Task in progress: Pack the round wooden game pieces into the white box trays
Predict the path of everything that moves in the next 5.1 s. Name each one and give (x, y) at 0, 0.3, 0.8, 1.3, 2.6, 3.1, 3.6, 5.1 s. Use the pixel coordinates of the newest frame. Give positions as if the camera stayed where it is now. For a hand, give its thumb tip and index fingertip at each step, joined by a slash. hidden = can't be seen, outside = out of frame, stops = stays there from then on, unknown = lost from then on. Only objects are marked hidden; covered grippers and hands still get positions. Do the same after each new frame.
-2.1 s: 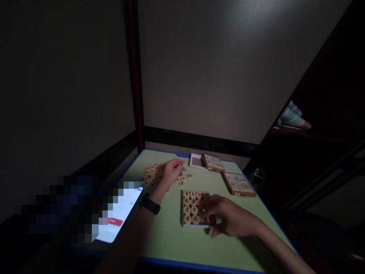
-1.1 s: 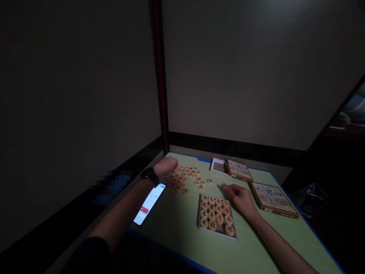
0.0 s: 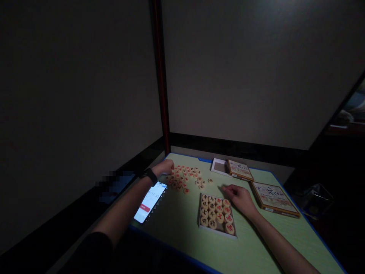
round wooden game piece with red character: hidden hidden hidden hidden hidden (183, 167) (199, 178) hidden
left hand: (169, 173)/(172, 171) (174, 172)/(178, 171) (174, 173)/(177, 171) (170, 174)/(175, 172) (170, 172)/(174, 170) (179, 170)/(181, 168) (197, 183)/(198, 182) (222, 225)/(216, 222)

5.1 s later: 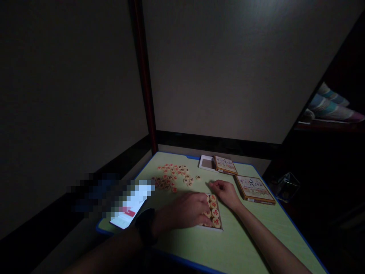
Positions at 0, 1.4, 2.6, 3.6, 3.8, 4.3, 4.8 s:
large printed box lid: (254, 190) (254, 190) (254, 190) (248, 186) (249, 185) (213, 202) (209, 211)
left hand: (209, 220)/(204, 217) (176, 170)/(178, 172) (205, 216)/(207, 217) (199, 189)/(199, 197) (199, 188)/(200, 197) (197, 180)/(199, 192) (196, 188)/(197, 195)
right hand: (209, 182)/(212, 191) (209, 182)/(212, 191) (209, 182)/(212, 191) (236, 183)/(243, 175) (238, 181)/(243, 175) (204, 194)/(207, 197) (197, 195)/(205, 200)

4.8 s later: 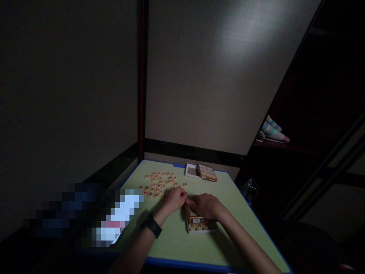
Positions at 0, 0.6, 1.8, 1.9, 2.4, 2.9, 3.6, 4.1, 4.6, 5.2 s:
large printed box lid: (200, 212) (200, 213) (216, 187) (218, 188) (227, 191) stops
small printed box lid: (207, 173) (207, 173) (207, 173) (207, 173) (207, 173) (208, 167) (219, 176) (222, 177) stops
empty white box tray: (192, 170) (192, 170) (192, 170) (192, 170) (192, 170) (192, 170) (192, 170) (195, 170) (196, 205) (198, 221)
left hand: (184, 194)/(185, 201) (188, 198)/(189, 202) (191, 194)/(189, 186) (189, 193)/(186, 185) (186, 190)/(181, 183) (185, 190)/(181, 183) (184, 190)/(180, 184) (184, 188)/(181, 181) (181, 188)/(181, 183) (182, 189)/(181, 184)
right hand: (187, 200)/(192, 205) (186, 228)/(187, 207) (207, 195)/(207, 184) (209, 195)/(208, 185) (208, 185)/(206, 175) (208, 174)/(200, 170) (222, 185)/(212, 176) (198, 181)/(194, 178) (198, 225)/(191, 223) (201, 208)/(199, 203)

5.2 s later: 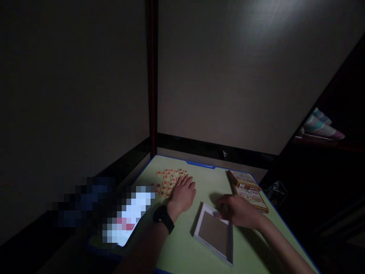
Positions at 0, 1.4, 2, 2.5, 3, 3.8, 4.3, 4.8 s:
empty white box tray: (214, 232) (214, 222) stops
left hand: (195, 190)/(195, 184) (189, 184)/(186, 175) (151, 186)/(154, 183) (155, 175)/(160, 171) (159, 176)/(163, 170) (156, 174)/(163, 170) (155, 172)/(161, 168) (154, 174)/(157, 172)
right hand: (218, 215)/(216, 209) (213, 201)/(212, 204) stops

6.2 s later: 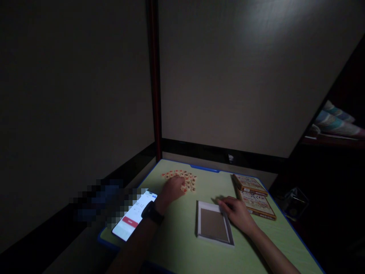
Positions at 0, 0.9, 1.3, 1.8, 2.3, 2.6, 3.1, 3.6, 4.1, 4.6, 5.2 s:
left hand: (179, 191)/(184, 188) (181, 192)/(187, 191) (182, 192)/(187, 190) (182, 192)/(187, 191) (183, 193)/(187, 192) (183, 192)/(188, 191) (196, 199)/(199, 198) (198, 202)/(202, 202) (198, 203)/(202, 202) (199, 203)/(202, 203) (196, 199)/(200, 199)
right hand: (218, 200)/(219, 210) (199, 179)/(194, 177) (198, 179)/(191, 177) (196, 179)/(190, 180) (198, 179)/(191, 180) (199, 178)/(192, 178) (194, 175)/(189, 176) (193, 176)/(189, 178) (190, 173)/(186, 175) stops

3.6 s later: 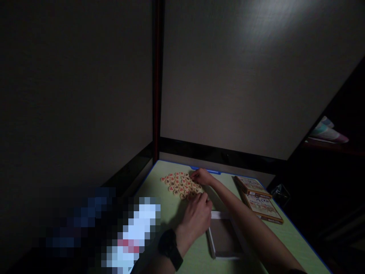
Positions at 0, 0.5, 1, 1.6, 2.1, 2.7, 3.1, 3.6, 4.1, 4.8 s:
left hand: (206, 210)/(209, 209) (206, 211)/(209, 209) (206, 211)/(209, 210) (203, 207)/(206, 205) (191, 191)/(190, 183) (189, 194)/(187, 185) (187, 189)/(188, 186) (184, 199)/(186, 195) (186, 199)/(189, 199) (189, 192)/(189, 190)
right hand: (195, 179)/(190, 181) (192, 176)/(187, 178) (189, 177)/(183, 178) (190, 176)/(185, 176) (213, 191)/(209, 191) (227, 200)/(218, 203) stops

